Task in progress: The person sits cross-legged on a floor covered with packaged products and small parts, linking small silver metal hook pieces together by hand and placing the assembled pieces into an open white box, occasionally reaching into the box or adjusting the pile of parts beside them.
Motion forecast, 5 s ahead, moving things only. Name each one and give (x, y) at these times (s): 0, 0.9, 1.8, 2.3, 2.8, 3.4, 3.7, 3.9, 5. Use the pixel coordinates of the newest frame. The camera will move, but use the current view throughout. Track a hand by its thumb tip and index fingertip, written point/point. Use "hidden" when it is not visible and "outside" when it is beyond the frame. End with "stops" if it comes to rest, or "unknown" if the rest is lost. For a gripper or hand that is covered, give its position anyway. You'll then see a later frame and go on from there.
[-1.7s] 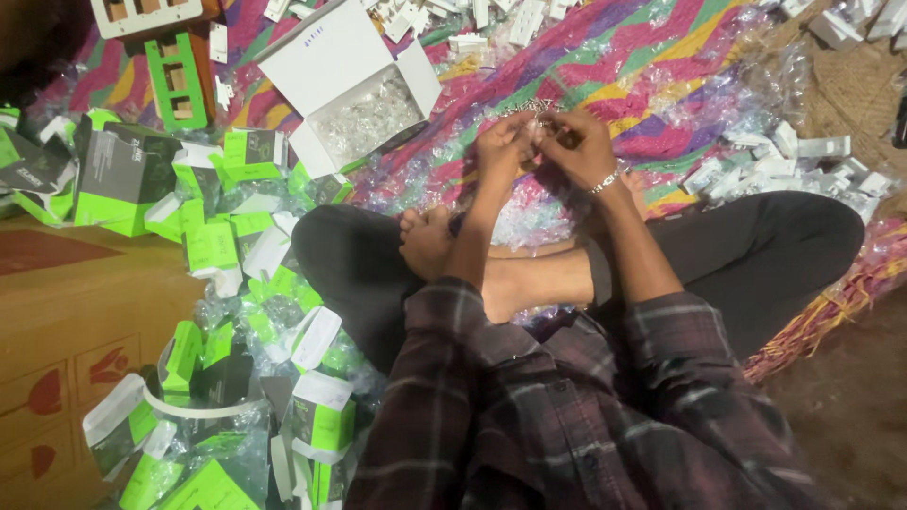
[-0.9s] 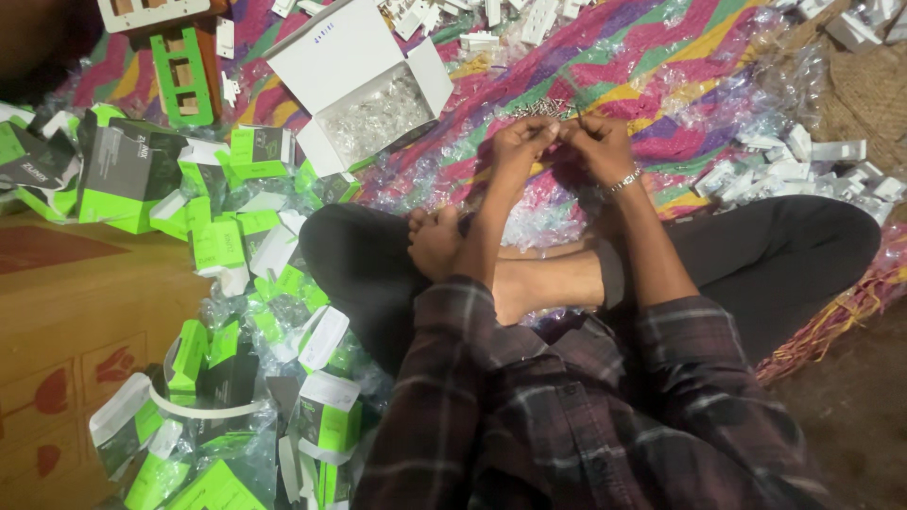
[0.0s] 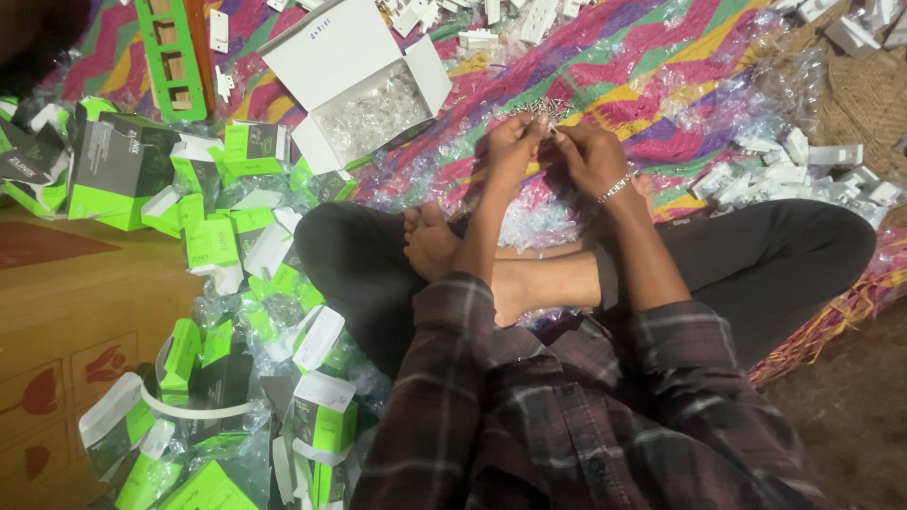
thin metal blade tool: (556, 132) (576, 106) (577, 108) (702, 88) (645, 96) (551, 133) (561, 127) (561, 116) (572, 114)
small clear screw packets: (547, 126) (553, 126) (556, 136) (555, 182) (519, 129) (531, 131) (521, 125) (514, 122) (546, 132)
left hand: (547, 113)/(551, 115) (551, 129)/(547, 113) (559, 142)/(564, 149) (566, 161)/(564, 166) (521, 125)/(515, 139) (537, 114)/(541, 141) (511, 106)/(530, 128) (506, 102)/(525, 124) (551, 128)/(553, 123)
right hand: (558, 136)/(555, 128) (572, 108)/(559, 96) (554, 109)/(550, 122) (696, 55)/(666, 70) (629, 76)/(614, 93) (541, 137)/(538, 121) (551, 123)/(546, 112) (546, 108)/(550, 103) (547, 122)/(545, 137)

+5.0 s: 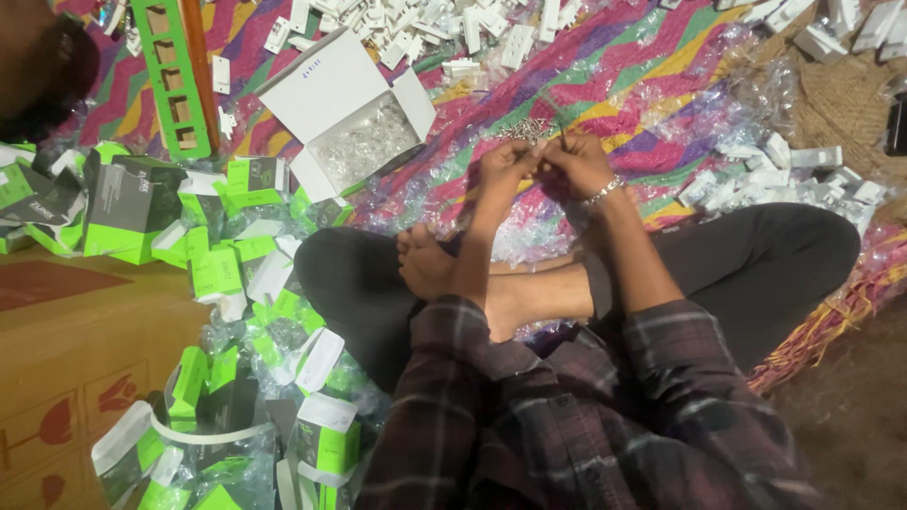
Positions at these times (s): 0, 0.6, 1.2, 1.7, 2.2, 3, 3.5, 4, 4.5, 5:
thin metal blade tool: (561, 130) (565, 130) (542, 148) (542, 154) (604, 114) (560, 129) (572, 131) (664, 103) (596, 123) (562, 135)
small clear screw packets: (539, 149) (546, 137) (530, 143) (531, 149) (547, 153) (536, 143) (554, 150) (547, 181) (513, 139) (509, 138)
left hand: (543, 145)/(546, 139) (542, 144)/(548, 137) (528, 132)/(531, 129) (529, 143)/(531, 138) (545, 166)/(544, 143) (534, 143)/(535, 125) (550, 149)/(546, 163) (558, 180)/(558, 180) (521, 137)/(514, 127) (521, 137)/(513, 112)
right hand: (538, 140)/(537, 154) (551, 127)/(551, 135) (548, 152)/(543, 139) (548, 160)/(542, 148) (585, 105)/(581, 94) (530, 137)/(525, 129) (547, 129)/(546, 141) (650, 65)/(638, 85) (567, 108)/(565, 126) (534, 133)/(530, 124)

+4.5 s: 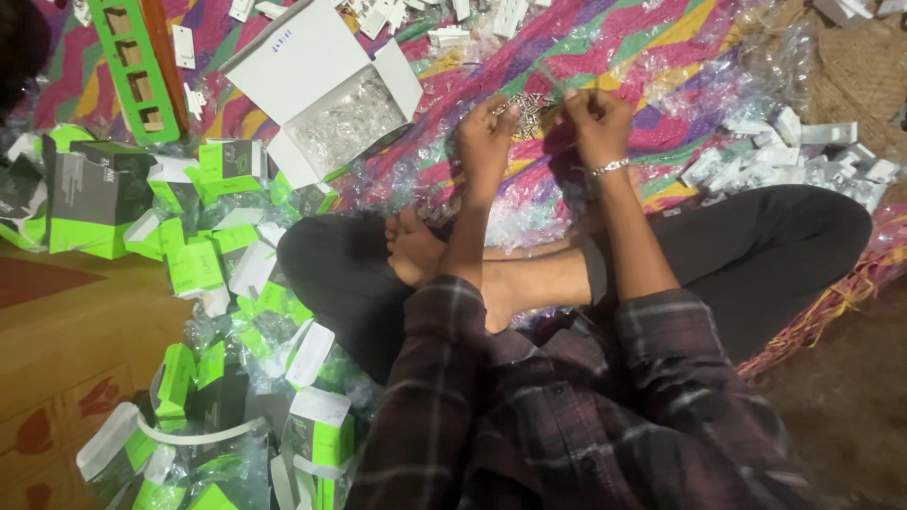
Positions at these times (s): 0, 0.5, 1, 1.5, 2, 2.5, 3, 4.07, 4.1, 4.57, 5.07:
thin metal blade tool: (595, 93) (559, 107) (563, 107) (566, 106) (567, 106) (567, 105) (575, 101) (618, 87) (604, 88) (563, 100) (634, 89)
small clear screw packets: hidden hidden hidden (357, 103) (520, 115) (542, 121) (543, 117) (534, 137) (537, 125) (535, 119) (529, 125)
left hand: (515, 108)/(507, 98) (514, 109)/(506, 81) (495, 98)/(495, 78) (378, 87)/(375, 88) (513, 114)/(509, 113) (544, 119)/(546, 107) (545, 109)/(550, 107) (539, 132)/(544, 119) (538, 130)/(540, 114) (548, 117)/(550, 119) (540, 129)/(542, 116)
right hand: (564, 78)/(562, 97) (528, 105)/(525, 95) (585, 67)/(582, 70) (554, 103)/(553, 98) (526, 121)/(524, 103) (536, 111)/(532, 111) (538, 94)/(539, 101) (580, 69)/(574, 71) (580, 69)/(574, 71) (532, 96)/(527, 113) (611, 46)/(599, 77)

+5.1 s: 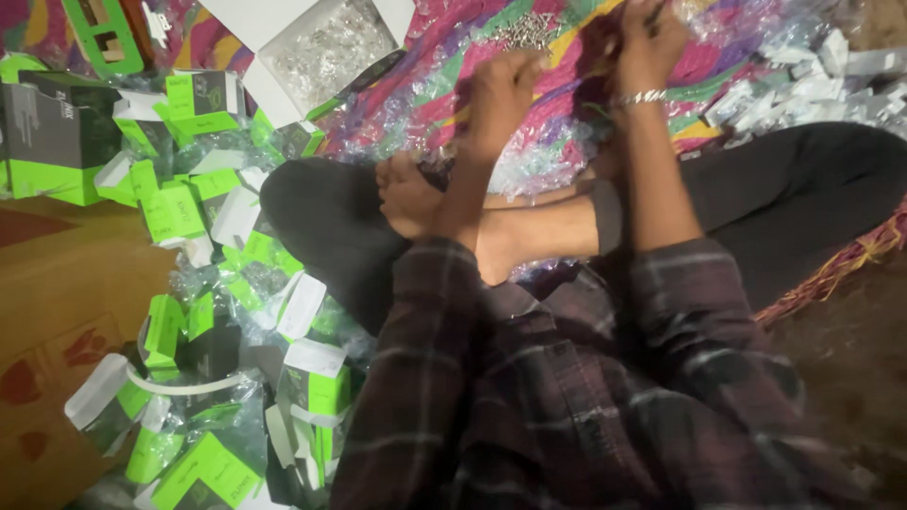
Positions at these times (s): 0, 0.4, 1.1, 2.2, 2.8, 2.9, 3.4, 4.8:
thin metal blade tool: (658, 13) (634, 10) (506, 129) (531, 65) (575, 39) (585, 35) (542, 67) (574, 39)
small clear screw packets: hidden hidden hidden (364, 14) (546, 66) (554, 65) (529, 53) (541, 57)
left hand: (548, 63)/(551, 48) (526, 26)/outside outside (374, 2)/outside (553, 63)/(557, 63) (558, 63)/(562, 63) (532, 34)/(539, 37) (547, 64)/(553, 57)
right hand: outside outside/(588, 11) (513, 129)/(505, 115) (525, 71)/(523, 68) (545, 26)/(550, 50) (553, 20)/(556, 45) (549, 61)/(541, 51) (542, 40)/(528, 48)

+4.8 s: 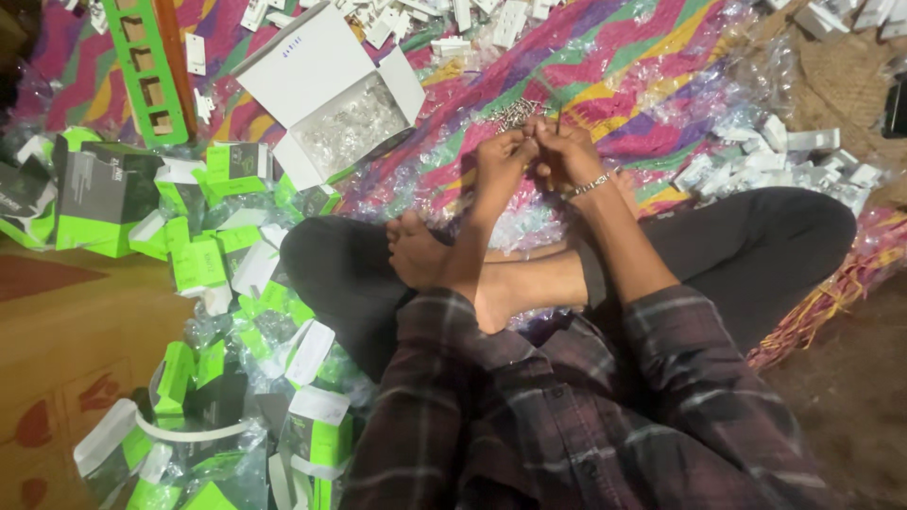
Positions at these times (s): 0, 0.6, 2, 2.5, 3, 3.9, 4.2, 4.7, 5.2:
thin metal blade tool: (558, 119) (604, 109) (520, 144) (540, 128) (546, 120) (569, 116) (538, 132) (528, 129) (518, 126)
small clear screw packets: (531, 133) (510, 122) hidden hidden hidden hidden hidden hidden hidden
small clear screw packets: hidden hidden (362, 111) (442, 130) (519, 139) (533, 128) (524, 125) (522, 146) (501, 134)
left hand: (537, 139)/(542, 133) (521, 122)/(511, 99) (376, 107)/(367, 95) (448, 127)/(440, 126) (520, 142)/(519, 145) (534, 127)/(542, 118) (522, 116)/(528, 109) (525, 156)/(528, 143) (512, 132)/(517, 131)
right hand: (532, 120)/(520, 126) (577, 96)/(567, 115) (516, 167)/(510, 148) (518, 146)/(513, 133) (521, 135)/(516, 133) (545, 124)/(542, 124) (539, 133)/(538, 124) (544, 105)/(542, 97) (505, 124)/(499, 132)

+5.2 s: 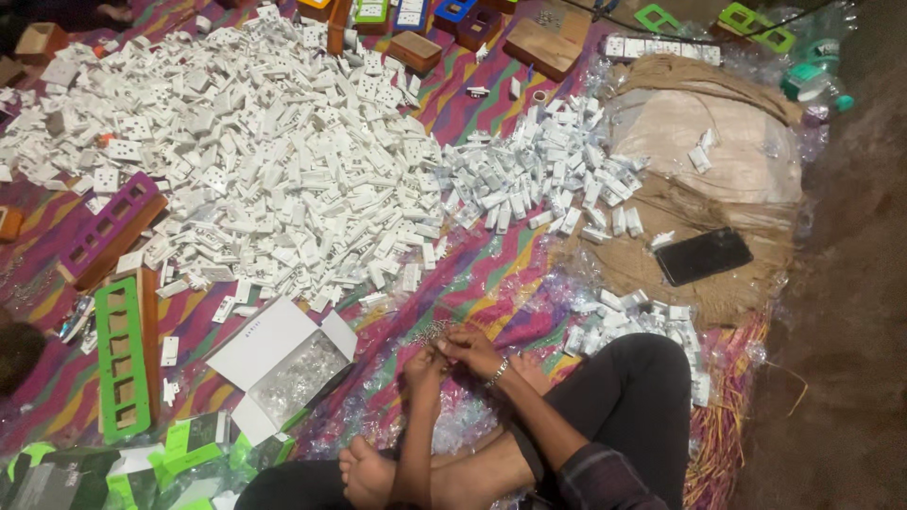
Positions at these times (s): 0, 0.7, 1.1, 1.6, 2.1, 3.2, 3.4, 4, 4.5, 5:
thin metal blade tool: (448, 339) (473, 325) (483, 324) (509, 301) (475, 316) (468, 318) (465, 320) (463, 323) (461, 320) hidden
small clear screw packets: (437, 348) (462, 342) (468, 341) (454, 343) (425, 344) hidden hidden hidden hidden hidden
small clear screw packets: hidden hidden hidden hidden hidden hidden hidden (306, 362) (301, 350) (410, 354)
left hand: (447, 345)/(451, 342) (462, 346)/(464, 365) (471, 350)/(467, 360) (459, 345)/(458, 349) (436, 344)/(435, 343) (451, 416)/(448, 394) (364, 357)/(361, 357) (312, 357)/(312, 352) (303, 353)/(295, 331) (422, 347)/(409, 327)
right hand: (437, 339)/(434, 347) (459, 320)/(460, 332) (468, 320)/(468, 332) (493, 290)/(487, 300) (463, 314)/(462, 323) (456, 315)/(461, 321) (453, 317)/(457, 324) (452, 321)/(455, 330) (447, 320)/(451, 328) (442, 378)/(444, 365)

